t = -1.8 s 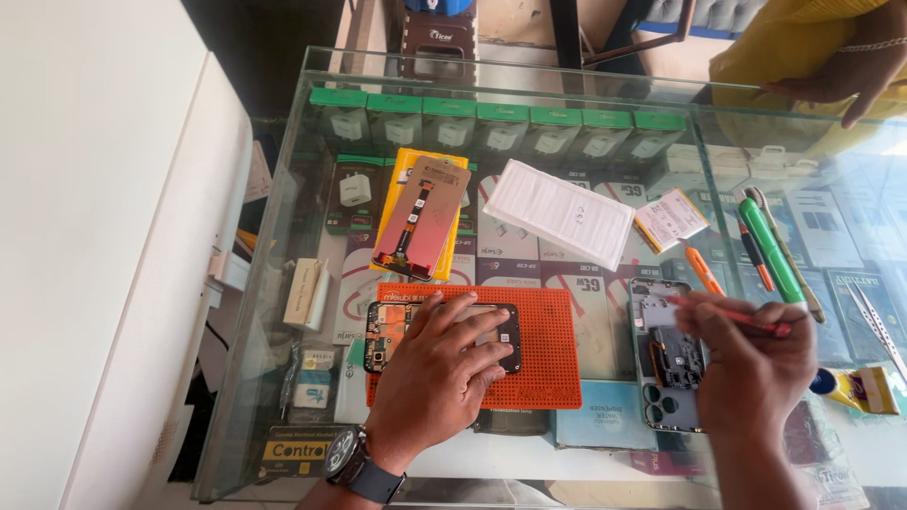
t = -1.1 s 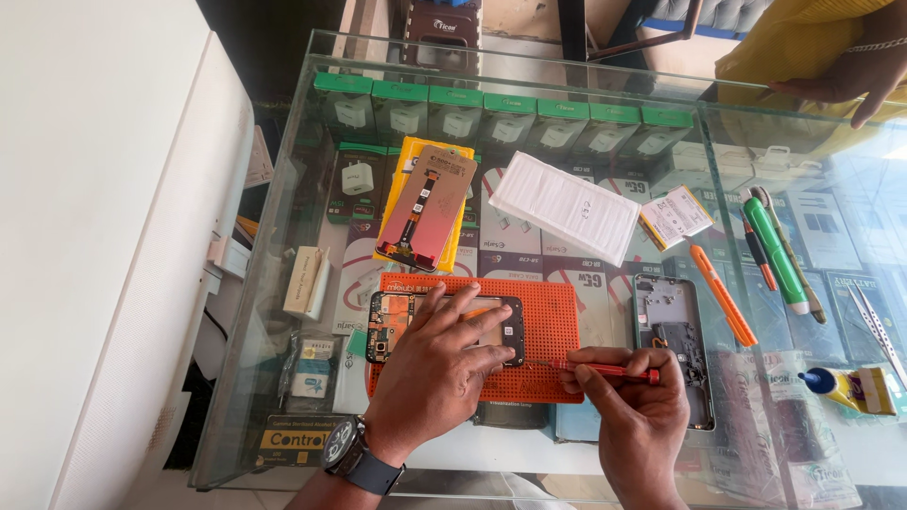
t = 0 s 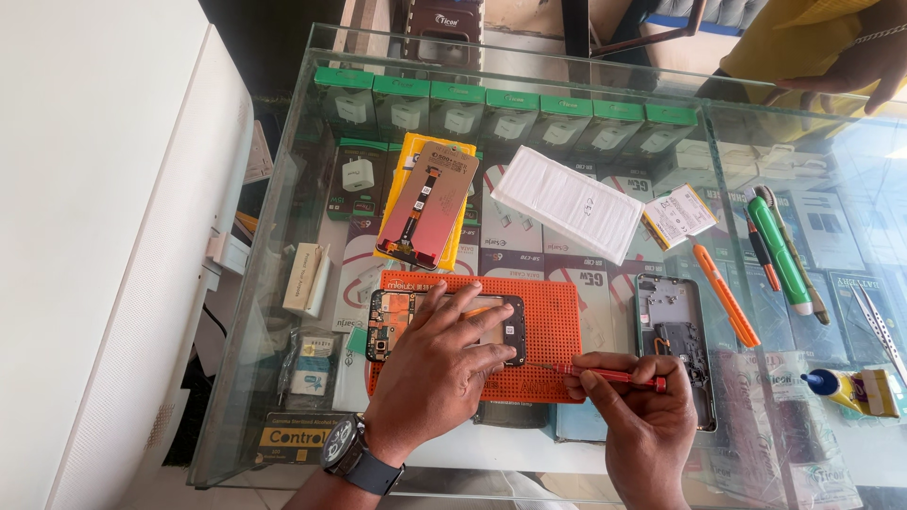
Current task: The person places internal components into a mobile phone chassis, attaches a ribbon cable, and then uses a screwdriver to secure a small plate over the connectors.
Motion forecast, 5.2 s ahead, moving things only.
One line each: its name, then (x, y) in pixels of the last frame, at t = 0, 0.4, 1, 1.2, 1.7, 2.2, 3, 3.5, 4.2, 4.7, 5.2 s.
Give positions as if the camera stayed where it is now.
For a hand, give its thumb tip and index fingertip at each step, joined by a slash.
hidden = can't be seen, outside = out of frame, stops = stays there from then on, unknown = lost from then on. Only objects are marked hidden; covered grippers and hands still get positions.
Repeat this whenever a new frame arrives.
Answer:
right hand: (597, 374)/(634, 380) (592, 372)/(628, 376) (591, 372)/(627, 375) (590, 372)/(625, 374) (590, 369)/(624, 371) (586, 367)/(617, 368) (595, 373)/(627, 376) (592, 369)/(625, 372) stops

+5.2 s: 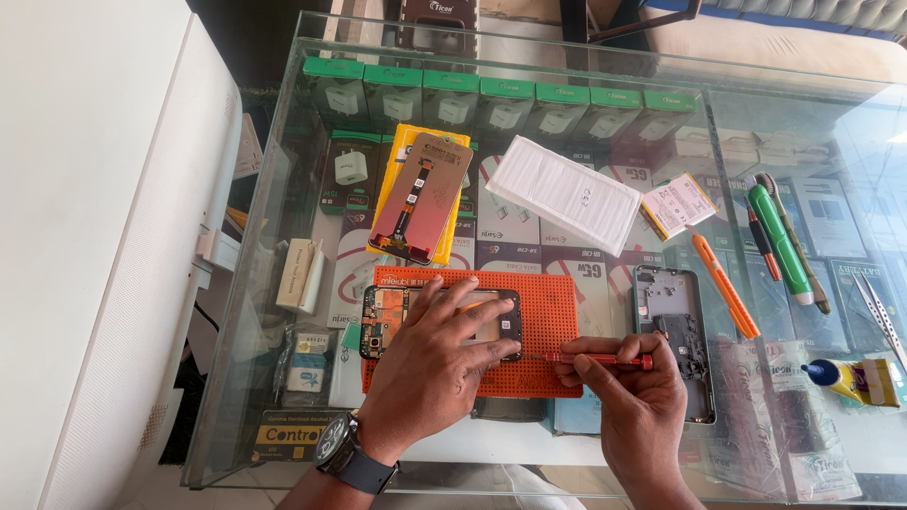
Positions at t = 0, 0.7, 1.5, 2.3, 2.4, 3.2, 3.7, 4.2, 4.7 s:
red precision screwdriver: (588, 358) (591, 360) (590, 362) (564, 353) (561, 348) hidden hidden (690, 315) (726, 291)
right hand: (588, 357)/(620, 360) (593, 358)/(624, 359) (592, 359)/(622, 365) (546, 358)/(556, 345) (540, 358)/(549, 344) (528, 351)/(545, 320) (525, 355)/(540, 327) (672, 325)/(691, 315) (719, 291)/(761, 288)

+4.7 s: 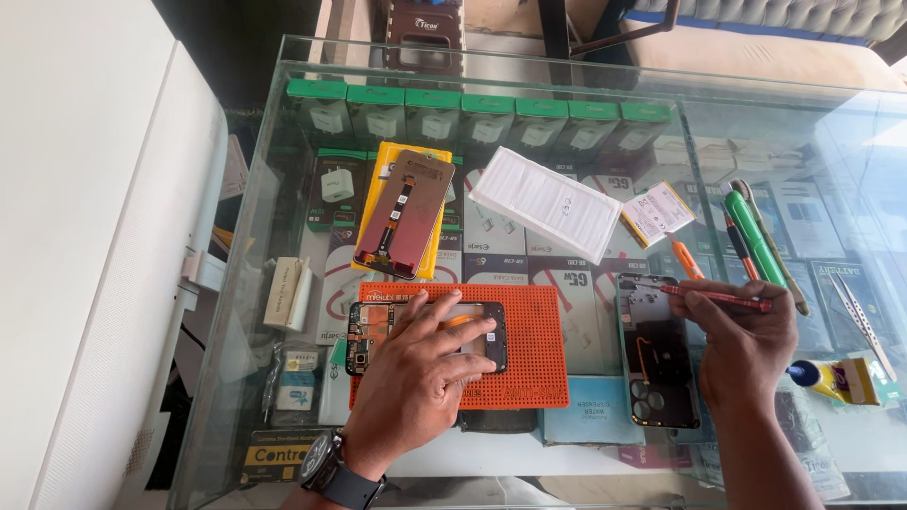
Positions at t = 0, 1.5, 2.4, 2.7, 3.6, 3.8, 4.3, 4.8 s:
red precision screwdriver: (706, 295) (707, 298) (702, 302) (704, 303) (578, 357) (570, 359) stops
right hand: (699, 295)/(739, 291) (698, 296)/(739, 293) (696, 300)/(732, 300) (696, 300)/(734, 300) (590, 358)/(598, 351) (580, 352)/(583, 349) (570, 357)/(581, 343) (578, 353)/(585, 343)

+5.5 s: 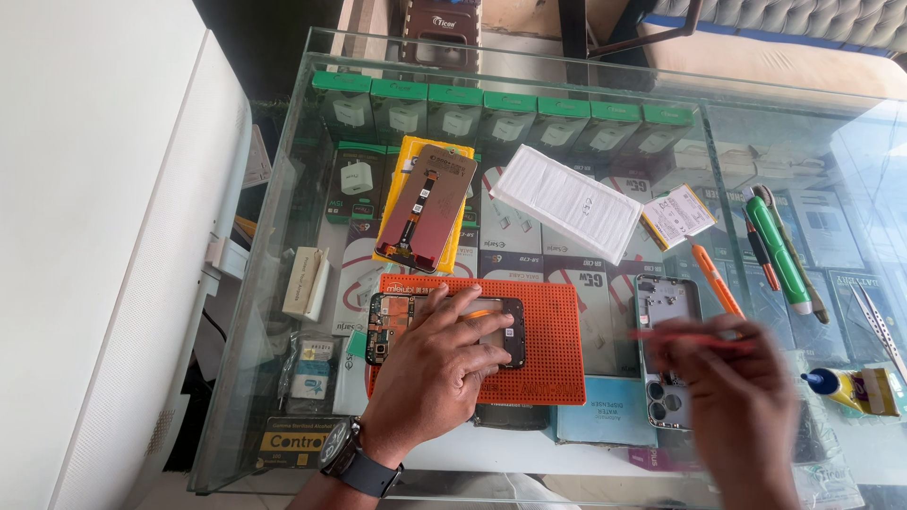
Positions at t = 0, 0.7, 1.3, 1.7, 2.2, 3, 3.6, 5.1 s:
red precision screwdriver: (683, 339) (732, 303) (726, 303) (729, 310) (734, 312) (726, 303) (724, 306) (584, 361)
right hand: (695, 345)/(707, 330) (725, 300)/(756, 299) (720, 299)/(752, 298) (723, 307)/(753, 309) (726, 308)/(756, 307) (722, 300)/(752, 298) (721, 302)/(750, 299) (581, 362)/(605, 349)

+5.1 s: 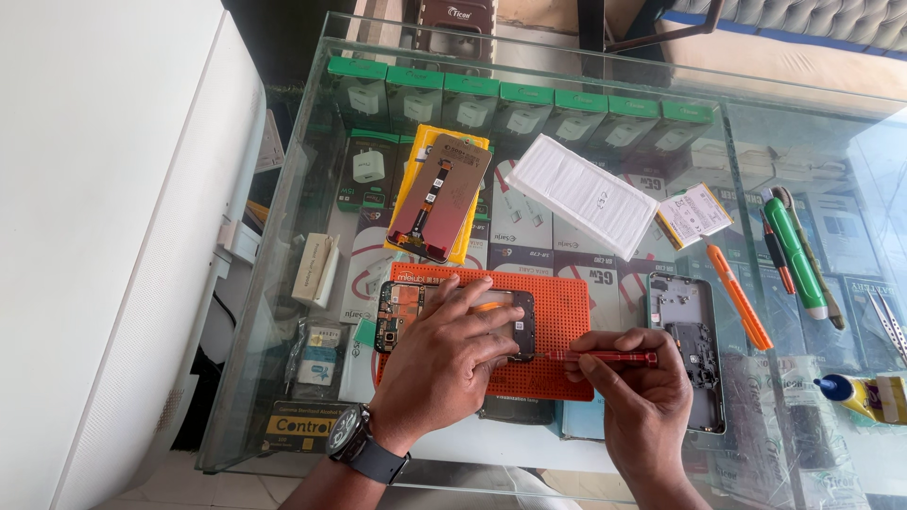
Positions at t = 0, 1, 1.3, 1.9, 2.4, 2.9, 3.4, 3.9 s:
red precision screwdriver: (595, 357) (653, 345) (557, 361) (544, 368) (548, 364) (540, 316) stops
right hand: (592, 358)/(618, 346) (629, 345)/(633, 317) (542, 366)/(534, 336) (538, 362)/(530, 357) (533, 365)/(525, 349) (525, 357)/(536, 349) stops

